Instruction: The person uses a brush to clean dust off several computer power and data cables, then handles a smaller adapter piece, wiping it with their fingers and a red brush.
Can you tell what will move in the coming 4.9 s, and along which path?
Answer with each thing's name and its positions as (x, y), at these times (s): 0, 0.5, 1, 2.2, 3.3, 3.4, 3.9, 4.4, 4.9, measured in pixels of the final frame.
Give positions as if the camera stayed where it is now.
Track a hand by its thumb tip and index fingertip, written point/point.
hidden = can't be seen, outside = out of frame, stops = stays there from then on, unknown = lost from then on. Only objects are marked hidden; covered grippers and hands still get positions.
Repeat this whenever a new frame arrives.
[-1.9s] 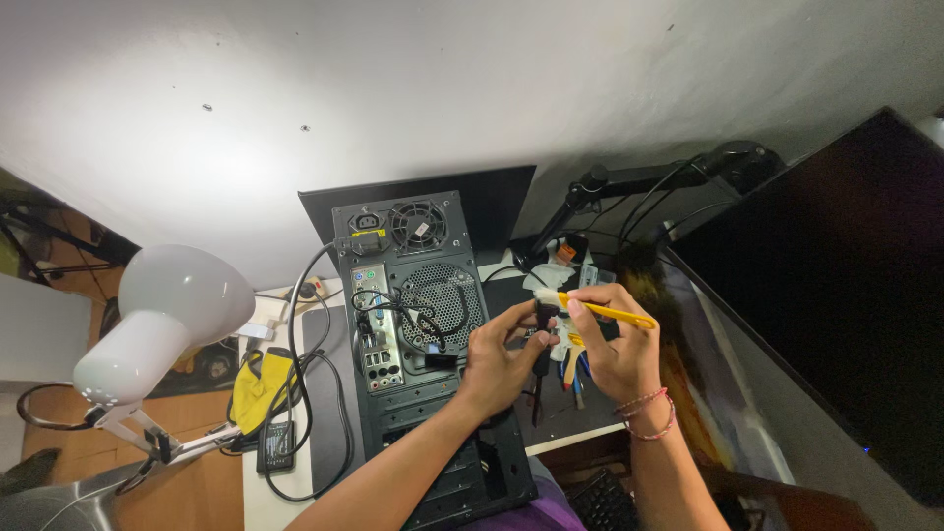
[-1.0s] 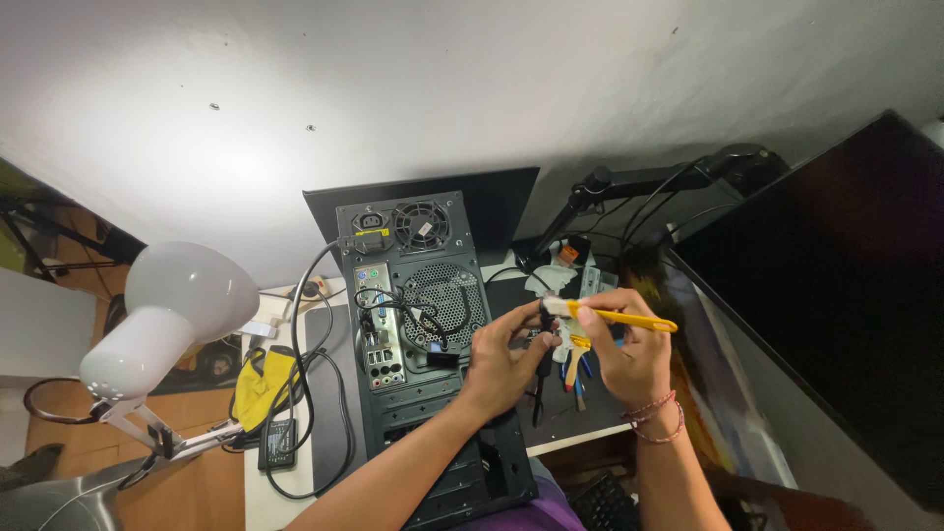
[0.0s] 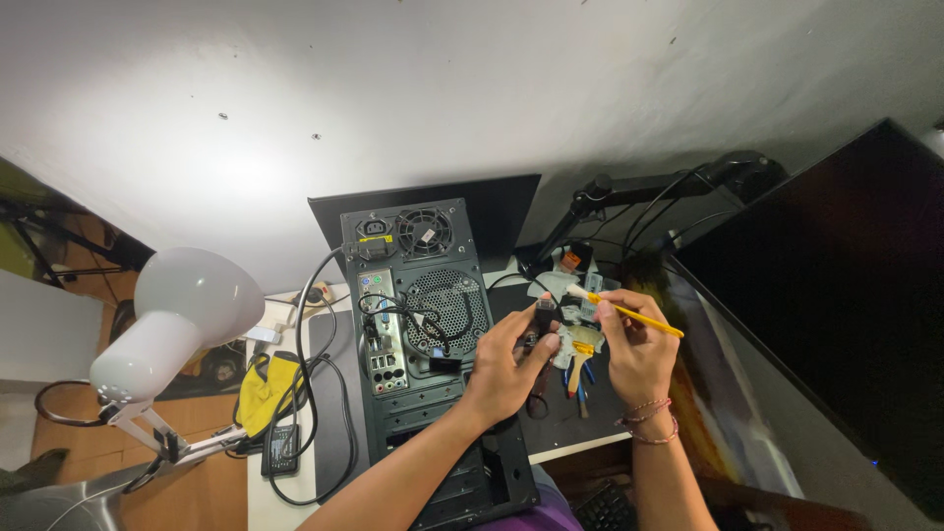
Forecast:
yellow-handled brush: (622, 310) (614, 328) (617, 328) (619, 319) (607, 336) (615, 333) (621, 332) (638, 320) (634, 317)
left hand: (556, 338)/(553, 305) (561, 348)/(550, 302) (549, 332)/(553, 309) (549, 332)/(560, 304) (541, 337)/(554, 299) (550, 345)/(554, 302) (561, 346)/(564, 313) (559, 344)/(561, 329) (558, 344)/(560, 329)
right hand: (602, 306)/(604, 295) (593, 329)/(589, 322) (607, 320)/(598, 318) (608, 314)/(596, 307) (594, 330)/(584, 324) (604, 323)/(587, 324) (612, 325)/(592, 323) (647, 317)/(620, 310) (629, 312)/(608, 309)

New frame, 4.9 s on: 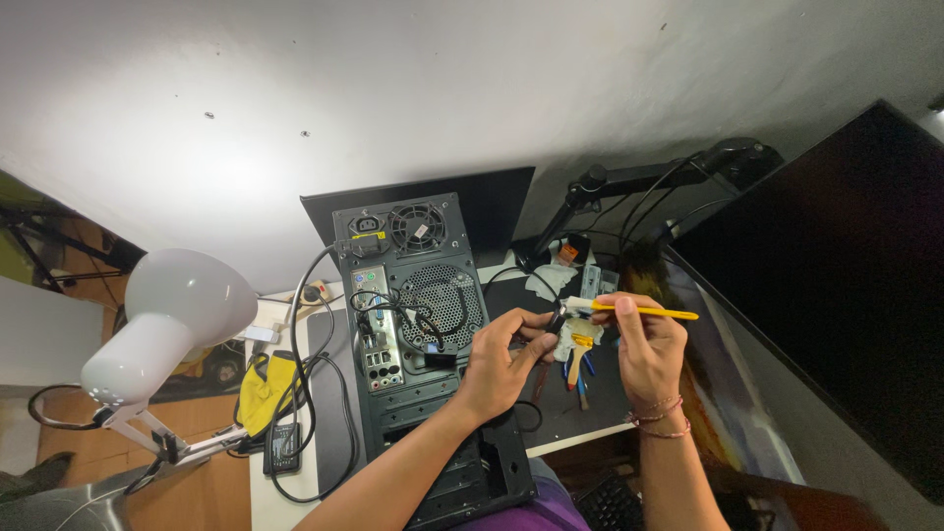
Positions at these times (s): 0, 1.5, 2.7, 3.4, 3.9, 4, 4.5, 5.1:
yellow-handled brush: (628, 308) (645, 294) (622, 314) (637, 309) (623, 315) (625, 314) (595, 289) (457, 256)
left hand: (552, 337)/(554, 322) (563, 350)/(568, 329) (562, 350)/(554, 338) (562, 351)/(550, 336) (563, 351)/(551, 335) (563, 351)/(550, 337) (563, 355)/(548, 337) (554, 349)/(542, 335)
right hand: (622, 303)/(602, 300) (642, 289)/(616, 296) (626, 310)/(602, 312) (640, 304)/(613, 308) (628, 309)/(605, 315) (643, 309)/(618, 314) (590, 286)/(571, 286) (437, 259)/(470, 264)

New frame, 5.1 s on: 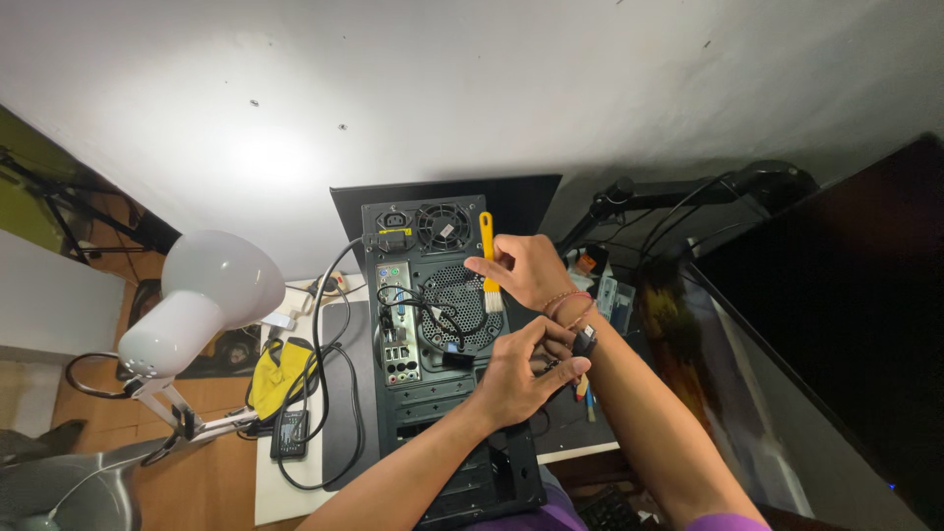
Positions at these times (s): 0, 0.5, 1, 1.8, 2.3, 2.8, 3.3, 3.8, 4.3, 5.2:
yellow-handled brush: (488, 263) (470, 272) (482, 276) stops
black data cable with ferrite bead: (578, 351) (570, 352) (557, 357) (559, 330) (564, 323) (577, 337) stops
small red brush: hidden hidden hidden (558, 368) (565, 358) (603, 330) (590, 349) (586, 366) (589, 368) (590, 356)
left hand: (583, 364)/(570, 348) (584, 363)/(574, 352) (564, 341)/(558, 342) (573, 347)/(559, 298) (569, 338)/(536, 282) (594, 367)/(584, 307) (592, 382)/(585, 317) (590, 381)/(586, 316) (593, 379)/(593, 313) (585, 369)/(591, 312)
right hand: (469, 264)/(500, 272) (457, 274)/(486, 272) (611, 311)/(608, 329) (542, 376)/(554, 378) (551, 366)/(556, 370) (617, 336)/(611, 343) (600, 354)/(606, 348) (595, 377)/(604, 361) (599, 372)/(599, 357) (599, 360)/(591, 352)

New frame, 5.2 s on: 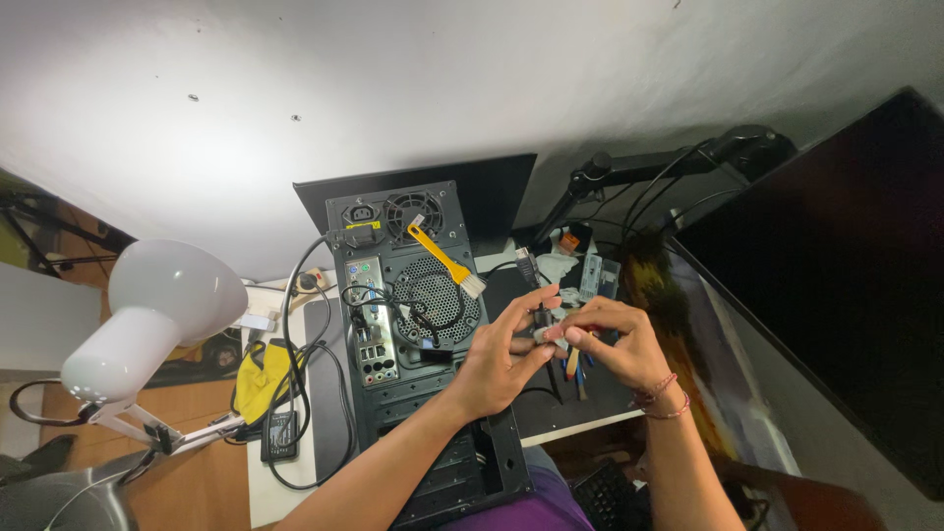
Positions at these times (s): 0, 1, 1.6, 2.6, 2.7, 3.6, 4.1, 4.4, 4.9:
small red brush: (559, 332) (565, 319) (567, 325) (567, 339) (567, 324) (570, 325) (550, 339) (551, 350) (554, 339)
right hand: (567, 336)/(559, 327) (570, 319)/(578, 315) (567, 328)/(572, 324) (568, 339)/(579, 335) (576, 328)/(588, 324) (583, 330)/(593, 327) (583, 342)/(580, 327) stops

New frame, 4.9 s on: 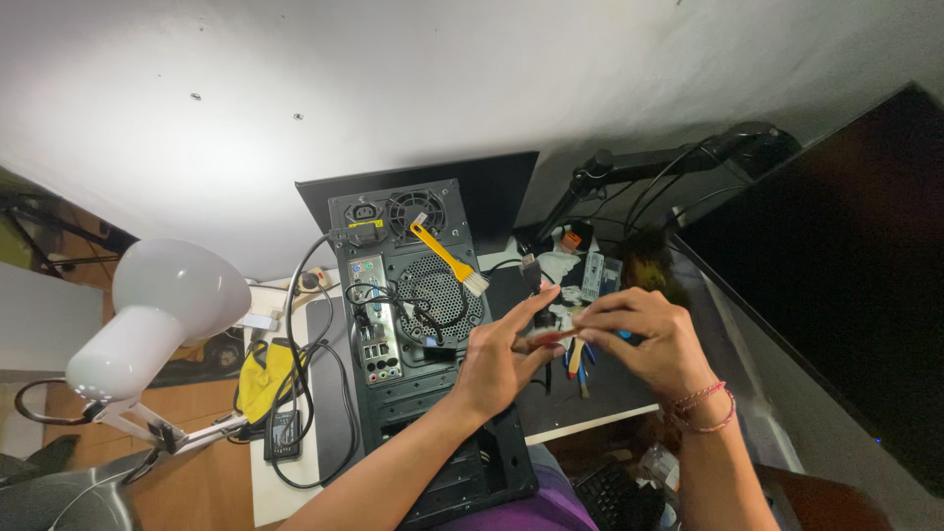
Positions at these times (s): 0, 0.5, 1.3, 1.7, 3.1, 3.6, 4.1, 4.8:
black data cable with ferrite bead: (543, 319) (539, 317) (541, 317) (539, 316) (540, 307) (532, 297) (538, 299) (530, 322)
small red brush: (558, 335) (567, 332) (564, 340) (569, 328) (558, 295) hidden hidden hidden
left hand: (563, 348)/(557, 283) (553, 347)/(546, 281) (560, 353)/(544, 274) (558, 350)/(538, 274) (556, 332)/(535, 266) (552, 325)/(530, 259) (557, 321)/(535, 257) (550, 335)/(543, 298)
right hand: (587, 338)/(583, 322) (592, 333)/(586, 312) (588, 336)/(583, 318) (584, 327)/(581, 307) (567, 309)/(564, 295) (528, 352)/(523, 345) (531, 248)/(527, 238) (447, 264)/(442, 244)

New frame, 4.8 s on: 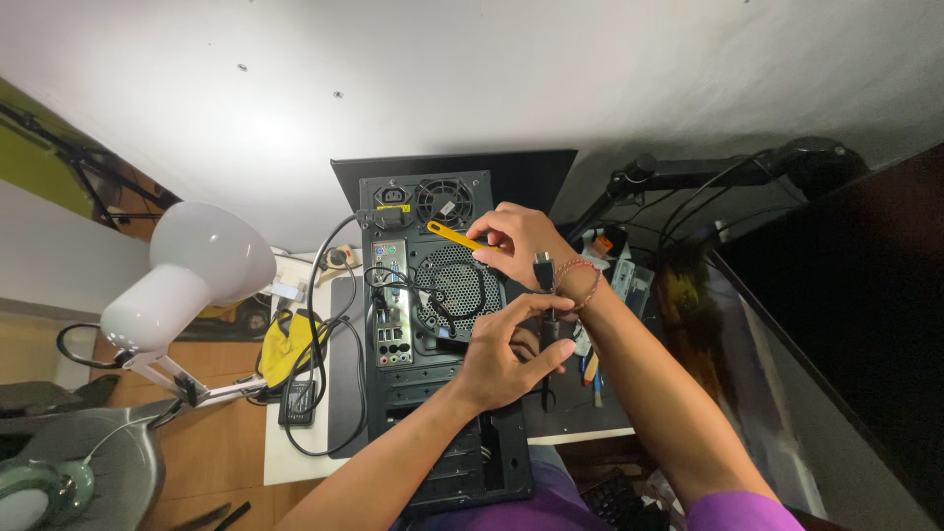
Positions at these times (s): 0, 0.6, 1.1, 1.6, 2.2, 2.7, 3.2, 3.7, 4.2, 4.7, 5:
yellow-handled brush: (472, 242) (618, 254) (626, 334) (628, 331) (625, 323) (637, 313) (608, 328) (619, 333) (615, 315) (588, 320) (596, 317)
left hand: (567, 346)/(565, 307) (569, 348)/(564, 285) (574, 357)/(558, 281) (574, 362)/(563, 281) (572, 360)/(560, 278) (574, 369)/(570, 284) (572, 362)/(562, 278) (571, 360)/(560, 279) (580, 363)/(573, 283) stops
right hand: (473, 261)/(469, 239) (603, 267)/(604, 254) (611, 340)/(607, 328) (617, 332)/(614, 320) (636, 324)/(612, 318) (642, 304)/(621, 304) (617, 332)/(596, 328) (625, 334)/(604, 334) (626, 318)/(617, 311) (608, 315)/(597, 305) (613, 313)/(603, 301)

